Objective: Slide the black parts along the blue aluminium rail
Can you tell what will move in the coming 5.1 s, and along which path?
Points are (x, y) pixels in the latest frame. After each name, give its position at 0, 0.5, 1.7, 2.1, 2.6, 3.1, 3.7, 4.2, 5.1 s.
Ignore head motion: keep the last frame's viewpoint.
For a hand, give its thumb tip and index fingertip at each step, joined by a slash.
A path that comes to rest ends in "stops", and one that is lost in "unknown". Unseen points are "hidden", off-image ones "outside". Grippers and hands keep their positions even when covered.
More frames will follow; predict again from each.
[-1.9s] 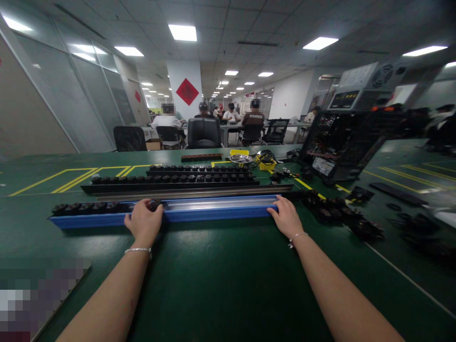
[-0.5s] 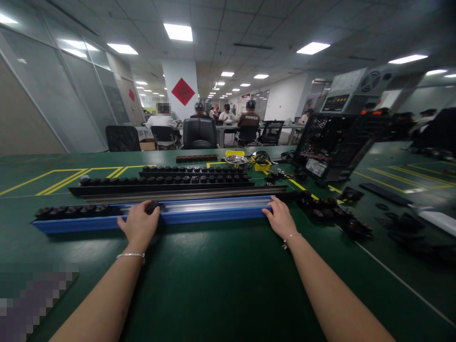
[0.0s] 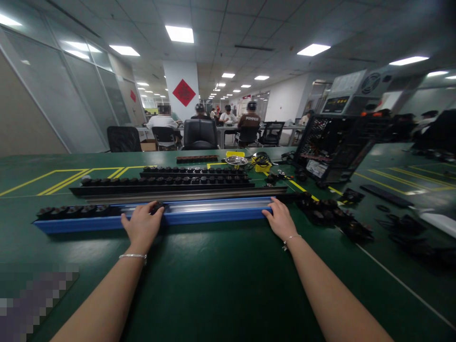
small black plastic part: (157, 206) (165, 206) (170, 206) (171, 206) (174, 207) (178, 206) (185, 206) (189, 205) (193, 206)
left hand: (161, 207)/(156, 204) (166, 208)/(163, 204) (170, 209)/(167, 203) (171, 209)/(165, 203) (172, 210)/(168, 207) (174, 210)/(172, 208) (179, 212)/(178, 209) (183, 215)/(183, 209) (187, 217)/(188, 210)

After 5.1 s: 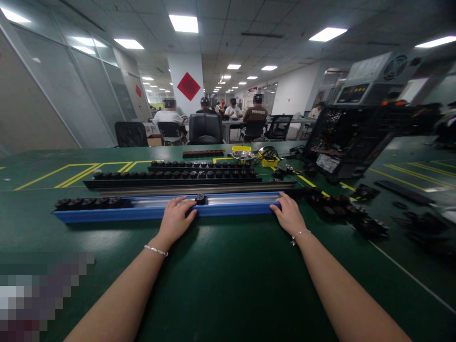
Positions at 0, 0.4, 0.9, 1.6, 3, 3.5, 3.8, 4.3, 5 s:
small black plastic part: (201, 199) (202, 199) (205, 199) (209, 199) (214, 198) (217, 198) (219, 197) (224, 197) (230, 197)
left hand: (195, 210)/(197, 203) (197, 212)/(198, 203) (198, 213)/(200, 203) (202, 217)/(204, 203) stops
right hand: (271, 204)/(273, 204) (271, 205)/(274, 204) (272, 205)/(273, 204) (272, 205)/(273, 202) (209, 199)/(213, 196) (213, 199)/(216, 198) (217, 198)/(218, 199) (221, 197)/(223, 199) (227, 197)/(229, 199)

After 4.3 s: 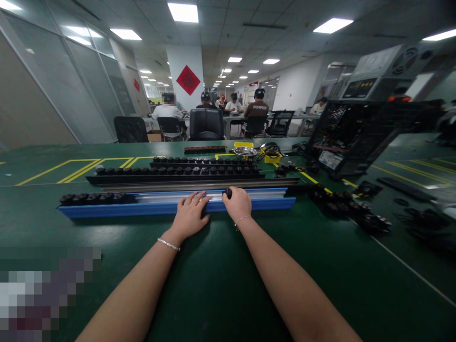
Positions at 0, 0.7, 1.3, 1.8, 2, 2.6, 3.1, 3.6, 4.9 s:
small black plastic part: (229, 193) (234, 193) (238, 193) (242, 192) (244, 192) (248, 192) (250, 192) (253, 191) (266, 191)
right hand: (226, 193)/(227, 195) (232, 193)/(233, 194) (235, 193)/(236, 195) (239, 193)/(240, 194) (241, 193)/(242, 194) (245, 193)/(245, 193) (248, 193)/(248, 193) (249, 193)/(255, 192) (262, 192)/(266, 191)

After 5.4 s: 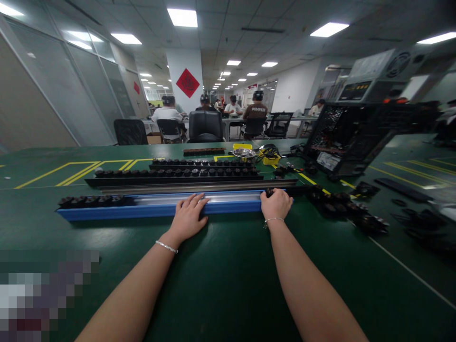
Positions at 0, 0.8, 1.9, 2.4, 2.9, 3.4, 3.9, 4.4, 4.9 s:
small black plastic part: (269, 192) (277, 192) (284, 192) (288, 192) (293, 192) (296, 191) (318, 196) hidden hidden
left hand: (204, 217)/(208, 199) (205, 217)/(209, 199) (205, 217)/(209, 199) (204, 217)/(209, 200) (204, 217)/(209, 199) (204, 217)/(209, 199) (204, 214)/(207, 199) (154, 199)/(144, 193) (141, 200)/(129, 198)
right hand: (265, 193)/(270, 192) (273, 193)/(278, 191) (280, 192)/(284, 191) (283, 192)/(287, 191) (288, 192)/(293, 191) (292, 192)/(295, 192) (310, 196)/(318, 196) (332, 214)/(343, 214) (273, 202)/(272, 193)

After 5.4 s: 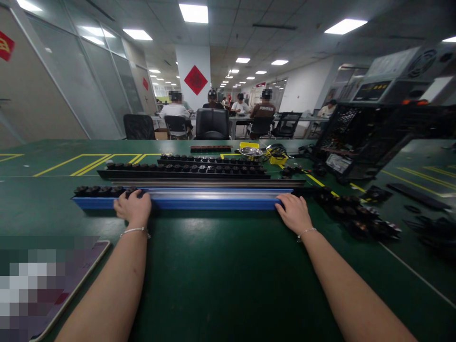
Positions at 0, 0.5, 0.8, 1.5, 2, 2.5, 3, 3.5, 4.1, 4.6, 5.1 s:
small black plastic part: (139, 194) (138, 193) (141, 192) (145, 191) (147, 191) (151, 191) (155, 192) (158, 191) (164, 190) (167, 191) (169, 190)
left hand: (145, 193)/(140, 191) (147, 194)/(144, 191) (149, 194)/(146, 191) (152, 193)/(151, 191) (153, 194)/(152, 190) (156, 193)/(156, 191) (159, 194)/(160, 191) (163, 194)/(165, 192) (169, 194)/(169, 192) (171, 194)/(172, 193) (173, 194)/(173, 192)

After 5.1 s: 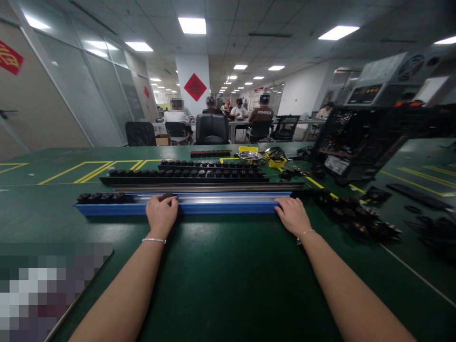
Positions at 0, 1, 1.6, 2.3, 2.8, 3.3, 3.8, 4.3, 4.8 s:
small black plastic part: (169, 196) (173, 196) (177, 196) (181, 196) (184, 196) (190, 196) (191, 196) (193, 195) (196, 196)
left hand: (173, 199)/(173, 197) (178, 199)/(179, 197) (180, 199)/(182, 197) (184, 200)/(187, 198) (188, 200)/(190, 198) (193, 201)/(195, 198) (194, 202)/(197, 199) (196, 202)/(199, 199) (198, 203)/(200, 199)

